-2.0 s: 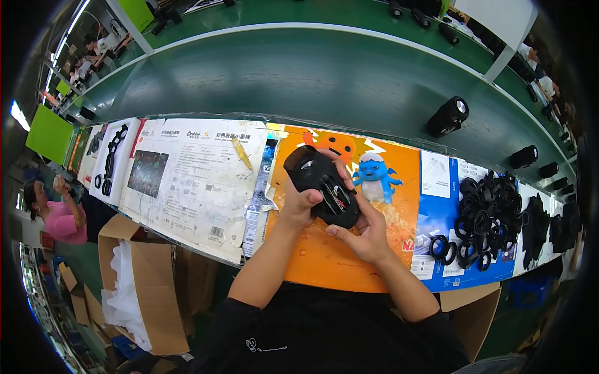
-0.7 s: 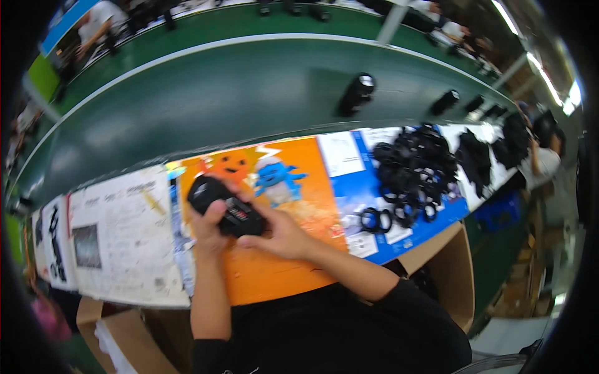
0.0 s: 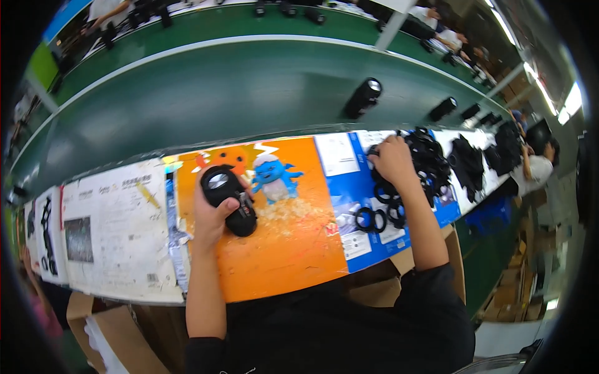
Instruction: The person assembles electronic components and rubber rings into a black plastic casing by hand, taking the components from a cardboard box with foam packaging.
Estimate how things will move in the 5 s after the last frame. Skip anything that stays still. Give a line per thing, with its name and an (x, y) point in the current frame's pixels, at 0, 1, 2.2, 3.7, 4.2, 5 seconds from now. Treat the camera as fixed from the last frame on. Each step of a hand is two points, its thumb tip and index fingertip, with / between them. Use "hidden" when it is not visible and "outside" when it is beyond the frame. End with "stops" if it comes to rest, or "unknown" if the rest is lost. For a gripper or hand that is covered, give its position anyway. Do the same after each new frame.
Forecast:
black cylindrical speaker casing: (228, 200) (233, 203) (228, 208) (216, 201) (226, 186) (249, 103)
black rubber ring: (375, 153) (238, 178) (242, 179) hidden hidden hidden
left hand: (236, 200)/(224, 168) (261, 203)/(248, 173) (261, 201)/(249, 167) (197, 175)/(231, 171) (193, 172)/(230, 162) (276, 201)/(268, 184)
right hand: (373, 158)/(381, 153) (254, 168)/(246, 166) (273, 189)/(235, 192) (256, 182)/(238, 184) (259, 191)/(249, 182) (250, 100)/(254, 73)

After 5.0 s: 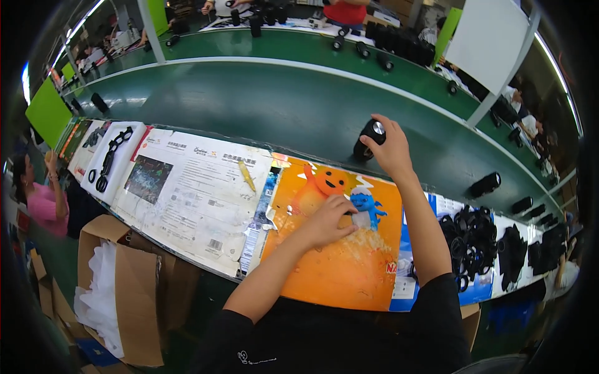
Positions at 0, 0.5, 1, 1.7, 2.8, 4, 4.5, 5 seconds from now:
black cylindrical speaker casing: (370, 139) (422, 154) stops
left hand: (355, 227)/(354, 211) (350, 228)/(351, 213) (358, 200)/(359, 185) (355, 215)/(372, 178) (357, 222)/(370, 206) (348, 213)/(352, 196) (343, 205)/(349, 190) (331, 191)/(337, 187)
right hand: (365, 136)/(374, 115) (373, 167)/(381, 141) (343, 215)/(351, 184) (339, 222)/(340, 215) (328, 250)/(329, 226) (326, 222)/(333, 214) (332, 214)/(338, 201) (465, 333)/(471, 336)

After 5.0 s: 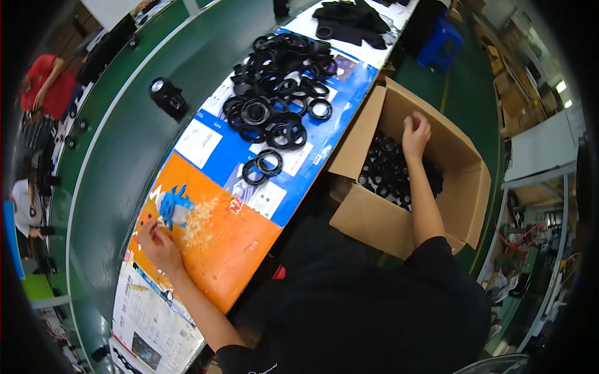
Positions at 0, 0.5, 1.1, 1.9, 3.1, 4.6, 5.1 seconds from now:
small handful of black rubber rings: hidden hidden hidden (416, 144) (211, 135) (214, 139) (214, 139)
white foam packing sheet: hidden hidden hidden hidden hidden (363, 160) (411, 165)
left hand: (158, 228)/(155, 222) (208, 234)/(198, 228) (215, 234)/(200, 225) (214, 228)/(201, 221) (233, 139)/(192, 125) (258, 212)/(246, 190) (261, 207)/(250, 187)
right hand: (406, 117)/(416, 111) (357, 156)/(360, 128) (353, 167)/(348, 143) (417, 142)/(414, 138) (202, 138)/(211, 104) (365, 163)/(365, 162) (434, 143)/(433, 142)

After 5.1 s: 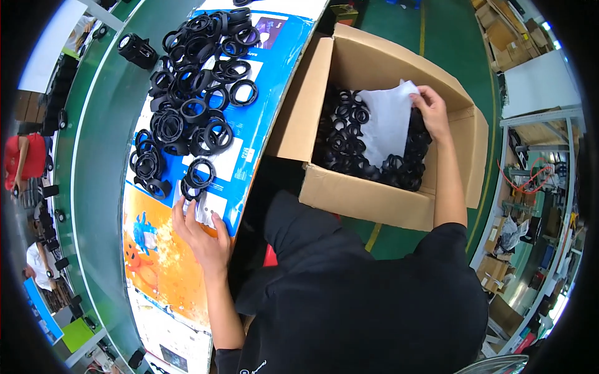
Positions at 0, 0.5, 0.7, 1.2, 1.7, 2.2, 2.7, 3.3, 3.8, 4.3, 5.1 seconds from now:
white foam packing sheet: (386, 123) (423, 117) (406, 144) (397, 154) (423, 101) (438, 134) (236, 288) (235, 365) outside outside hidden
left hand: (212, 215)/(193, 201) (211, 218)/(192, 206) (214, 211)/(196, 198) (214, 214)/(196, 202) (210, 215)/(192, 204) (209, 220)/(191, 212) (227, 274)/(229, 237) outside (232, 369)/(235, 362) (237, 360)/(240, 357) (242, 281)/(238, 279)
right hand: (411, 93)/(409, 92) (429, 64)/(424, 65) (379, 118)/(375, 116) (377, 141)/(383, 139) (458, 50)/(441, 44) (451, 42)/(433, 57) (181, 273)/(176, 265) (205, 321)/(199, 326) (207, 309)/(202, 311) (206, 307)/(202, 310) (325, 164)/(316, 161)

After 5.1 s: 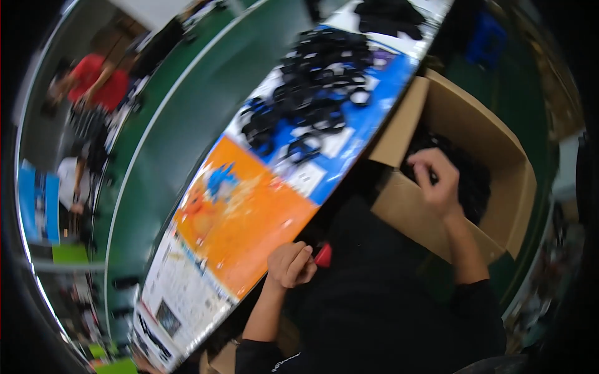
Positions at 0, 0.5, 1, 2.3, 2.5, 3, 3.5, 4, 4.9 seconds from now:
large bunch of black rubber rings: hidden (435, 176) (428, 190) (426, 206) (425, 204) (431, 197) (460, 162) (473, 155) (265, 58)
left hand: (308, 253)/(310, 246) (423, 148)/(418, 136) (410, 174)/(402, 170) (424, 177)/(423, 202) (430, 176)/(422, 192) (444, 173)/(431, 182) (474, 148)/(458, 145) (489, 144)/(475, 137) (258, 28)/(261, 36)
right hand: (420, 164)/(415, 159) (455, 163)/(466, 159) (436, 194)/(443, 191) (443, 193)/(434, 211) (442, 190)/(430, 204) (450, 183)/(428, 190) (479, 158)/(461, 152) (495, 153)/(479, 143) (293, 16)/(273, 28)

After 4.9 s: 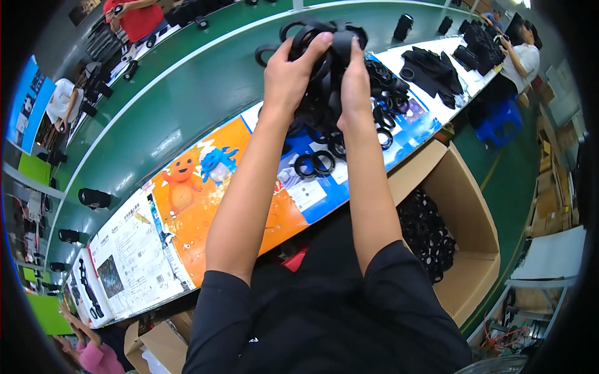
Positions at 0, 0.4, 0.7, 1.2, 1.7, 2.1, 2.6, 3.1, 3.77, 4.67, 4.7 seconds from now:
large bunch of black rubber rings: (318, 67) (310, 78) (314, 88) (303, 100) (301, 114) (294, 120) (275, 130) stops
left hand: (327, 37)/(319, 44) (304, 52)/(309, 60) (311, 63)/(302, 71) (296, 85)/(283, 86) (287, 119)/(277, 110) (262, 128)/(262, 120) (245, 154)/(234, 133) (264, 179)/(238, 151) (236, 287)/(236, 293) (273, 329)/(274, 324) (273, 328)/(274, 324)
right hand: (359, 41)/(331, 41) (336, 56)/(331, 61) (337, 67)/(342, 73) (321, 72)/(332, 73) (311, 85)/(319, 76) (322, 79)/(329, 73) (288, 71)/(283, 66) (287, 87)/(291, 82) (219, 193)/(212, 184) (225, 233)/(221, 232) (225, 233)/(222, 232)

